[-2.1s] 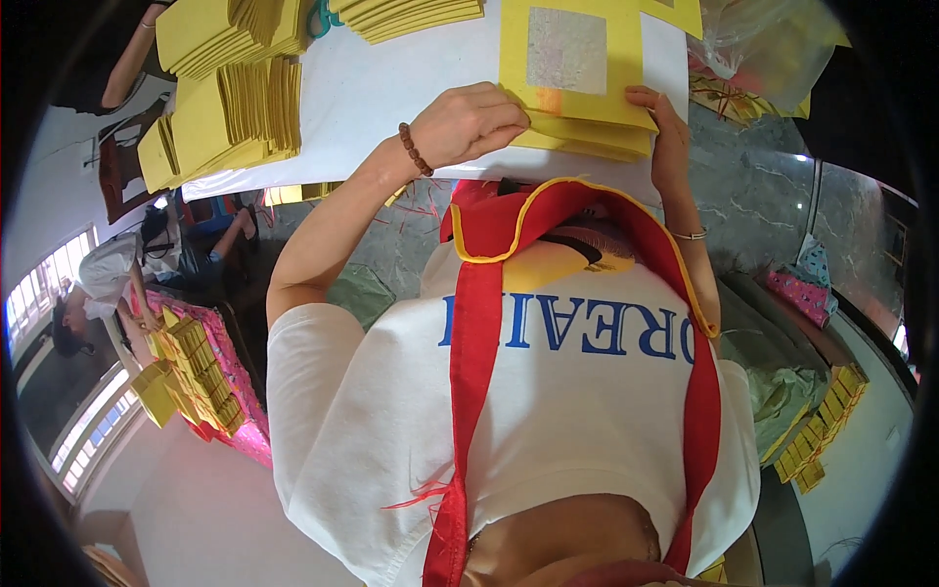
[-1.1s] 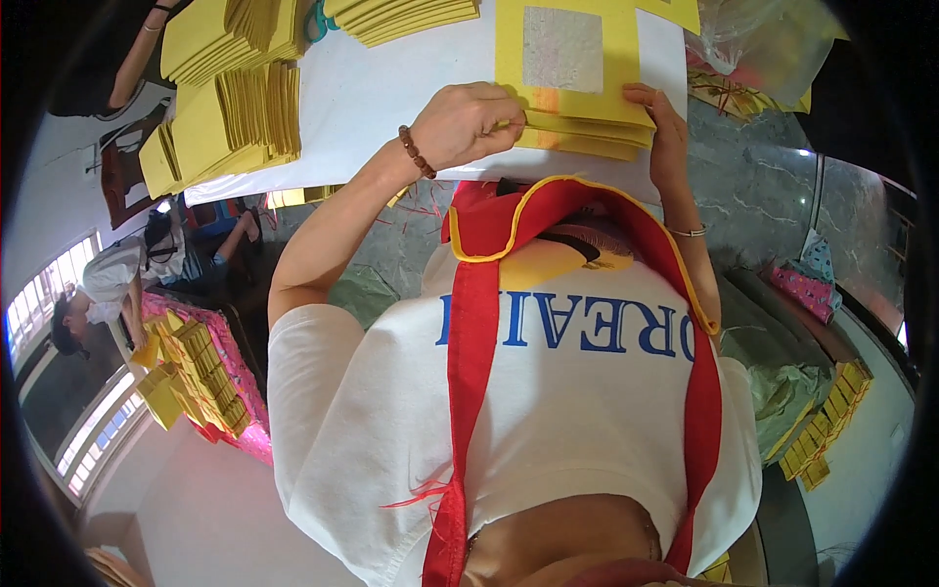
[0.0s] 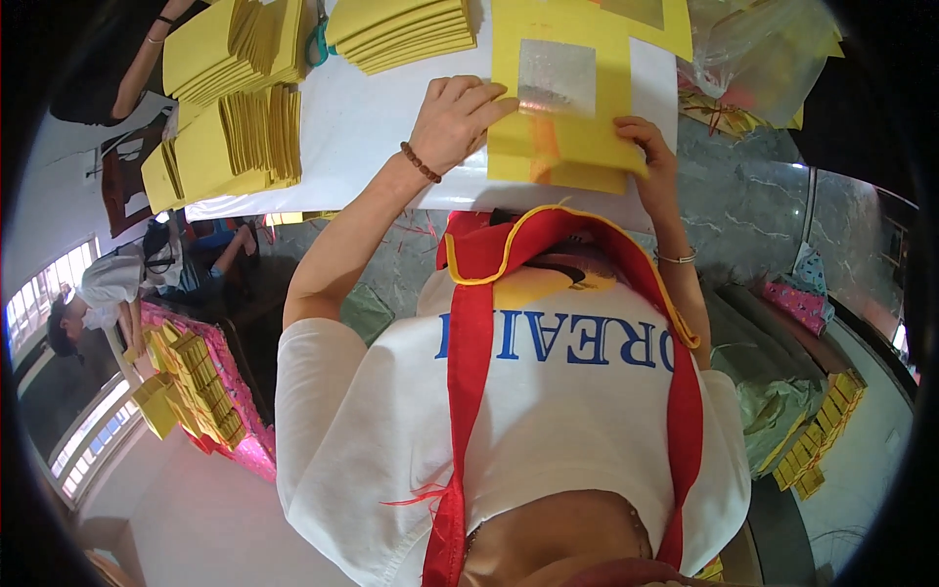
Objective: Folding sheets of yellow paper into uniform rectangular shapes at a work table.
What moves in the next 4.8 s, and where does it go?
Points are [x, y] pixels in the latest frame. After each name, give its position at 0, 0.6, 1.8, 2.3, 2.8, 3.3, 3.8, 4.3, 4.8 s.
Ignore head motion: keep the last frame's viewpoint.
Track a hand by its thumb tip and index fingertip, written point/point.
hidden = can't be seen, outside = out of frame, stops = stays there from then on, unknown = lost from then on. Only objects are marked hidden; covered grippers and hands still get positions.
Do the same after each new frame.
yellow paper sheets with foil square: [562, 91] [559, 126] [554, 109] [555, 113] [557, 117] [555, 111] [552, 131] outside outside
stack of folded yellow papers: [399, 29] [399, 29] [399, 29] [399, 29] [399, 29] [399, 29] [399, 29] [399, 29] [419, 26]
left hand: [490, 122]/[514, 100] [494, 157]/[496, 147] [474, 103]/[471, 87] [578, 153]/[581, 96] [567, 169]/[581, 119] [548, 160]/[572, 122] [541, 150]/[558, 118] [364, 8]/outside [396, 26]/outside
right hand: [617, 148]/[619, 127] [605, 181]/[605, 162] [600, 137]/[604, 113] [601, 138]/[606, 113] [579, 198]/[586, 153] [587, 177]/[585, 144] [607, 147]/[593, 131] [624, 67]/[602, 52] [471, 20]/[470, 5]

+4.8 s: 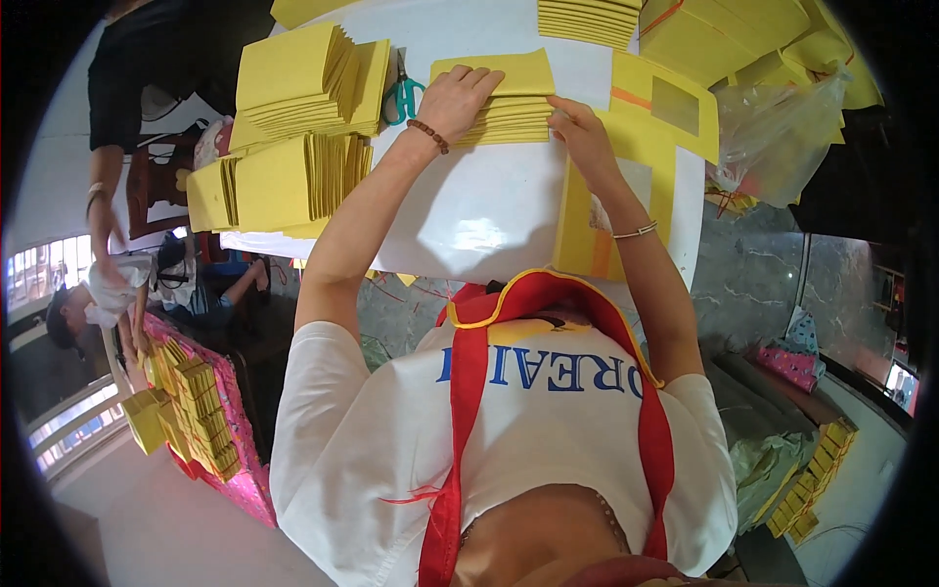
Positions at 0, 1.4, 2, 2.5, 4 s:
stack of folded yellow papers: [494, 106] [493, 96] [491, 100] [491, 102] [537, 69]
left hand: [480, 104]/[495, 72] [492, 111]/[507, 83] [456, 98]/[429, 107] [452, 92]/[459, 107] [516, 106]/[468, 43]
right hand: [551, 115]/[548, 97] [551, 117]/[552, 103] [517, 97]/[522, 87] [523, 91]/[525, 83] [575, 104]/[582, 37]

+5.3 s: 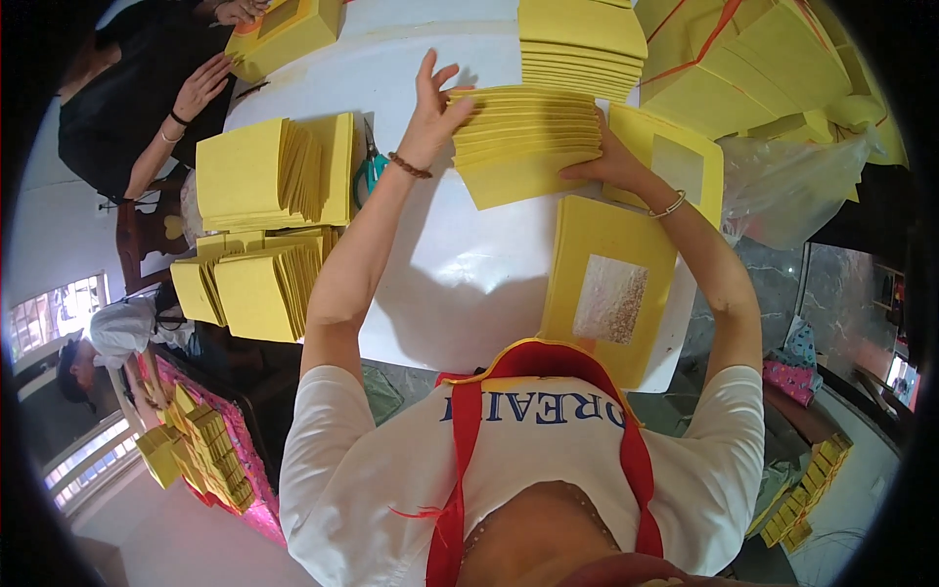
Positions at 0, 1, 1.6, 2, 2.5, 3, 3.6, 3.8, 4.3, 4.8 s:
stack of folded yellow papers: [525, 142] [534, 114] [580, 118] [552, 140] [555, 145] [535, 153] [512, 159] [497, 169] [476, 130] [458, 59]
left hand: [476, 93]/[447, 51] [493, 128]/[446, 61] [491, 139]/[485, 79] [472, 130]/[467, 91] [487, 124]/[475, 99] [472, 124]/[452, 108] [426, 139]/[434, 118] [428, 167]/[419, 134] [404, 135]/[407, 96] [393, 56]/[407, 53]
right hand: [563, 172]/[575, 98] [580, 111]/[571, 88] [638, 130]/[597, 126] [620, 137]/[580, 135] [621, 145]/[580, 142] [605, 142]/[563, 141] [575, 155]/[557, 135] [541, 161]/[555, 131] [521, 118]/[536, 87] [509, 44]/[526, 39]

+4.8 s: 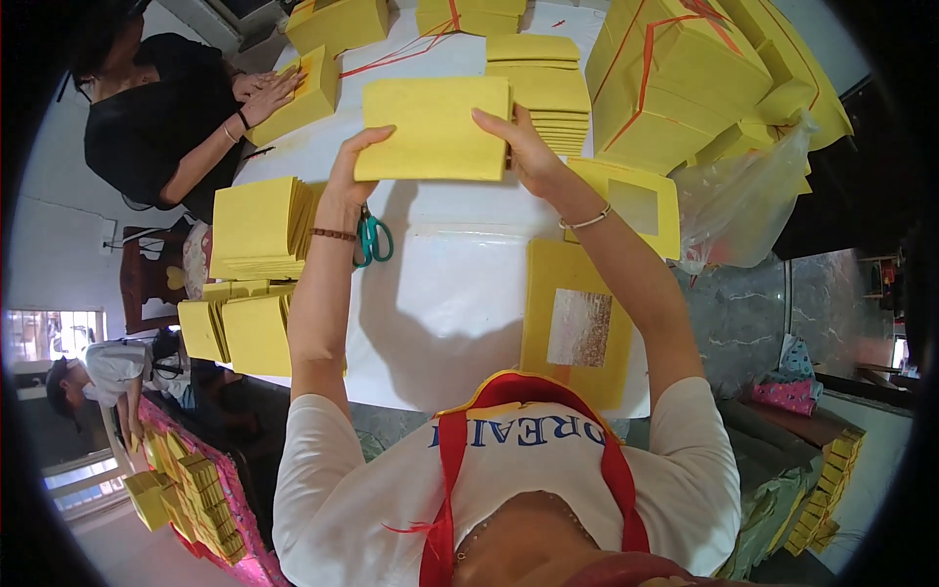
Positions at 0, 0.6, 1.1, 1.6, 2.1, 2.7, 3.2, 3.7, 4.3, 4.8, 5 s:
stack of folded yellow papers: [436, 129] [428, 68] [440, 63] [454, 53] [458, 45] [455, 52] [455, 52] [455, 52] hidden hidden hidden
left hand: [386, 128]/[397, 126] [391, 65]/[403, 65] [410, 57]/[421, 68] [426, 46]/[435, 53] [422, 33]/[435, 40] [377, 44]/[387, 58] [450, 158]/[461, 155] [510, 310]/[518, 283] [510, 301]/[513, 273] stops
right hand: [476, 115]/[493, 110] [660, 208]/[652, 195] [543, 160]/[522, 174] [555, 108]/[540, 126] [556, 100]/[539, 117] [548, 131]/[540, 137] [677, 259]/[659, 245] [650, 325]/[630, 299] [636, 295]/[611, 274] [637, 292]/[619, 268] [633, 291]/[620, 264]

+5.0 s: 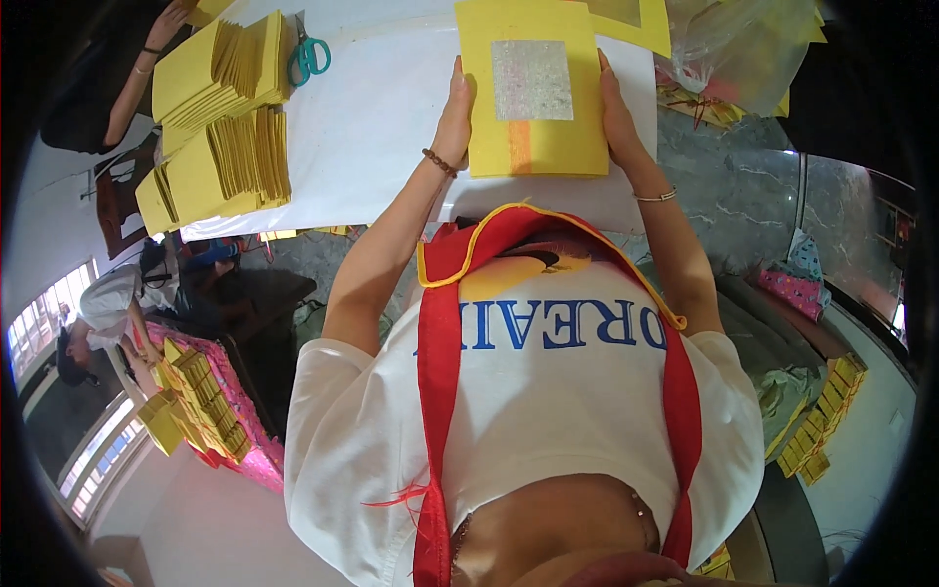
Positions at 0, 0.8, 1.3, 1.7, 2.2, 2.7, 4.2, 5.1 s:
stack of flat yellow sheets with foil squares: [531, 87] [536, 164] stops
left hand: [458, 74]/[462, 57] [500, 157]/[494, 147] [498, 140]/[492, 135] [490, 123]/[486, 128] [488, 122]/[487, 131] [489, 125]/[489, 133] [481, 98]/[468, 118] [556, 127]/[562, 85]
right hand: [608, 69]/[592, 48] [610, 123]/[586, 127] [625, 117]/[587, 125] [585, 132]/[587, 104] [588, 144]/[586, 107] [587, 144]/[586, 111] [582, 112]/[591, 87] [576, 112]/[588, 85]

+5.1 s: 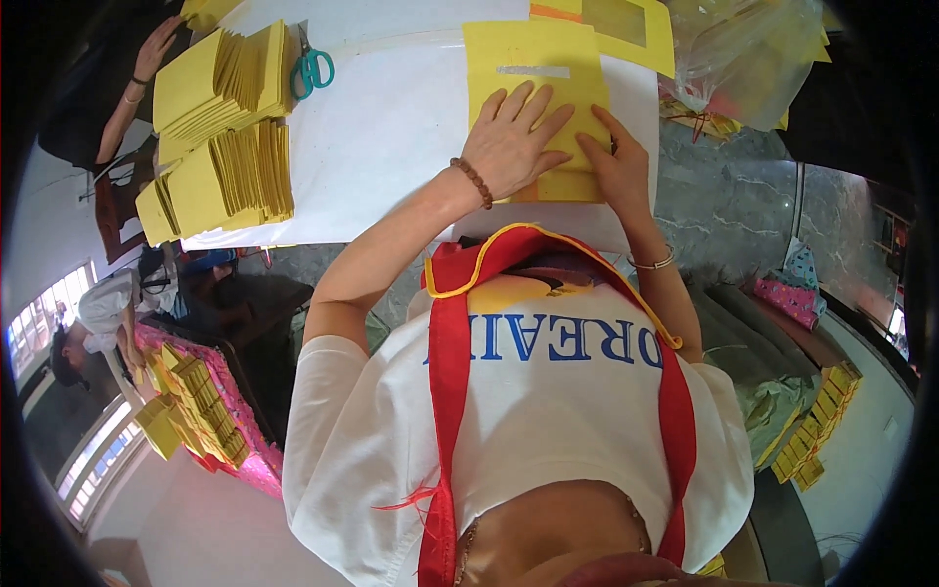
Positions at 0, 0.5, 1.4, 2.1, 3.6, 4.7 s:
yellow paper sheets with foil square: [536, 117] [537, 116] [398, 71] [391, 100] stops
left hand: [561, 152]/[568, 111] [552, 164]/[565, 118] [386, 103]/[395, 67] [466, 145]/[473, 124] [506, 162]/[503, 165] [487, 136]/[477, 141]
right hand: [580, 136]/[593, 108] [564, 201]/[569, 161] [606, 172]/[605, 147] [575, 172]/[574, 150] [619, 154]/[588, 139] [585, 164]/[584, 140]

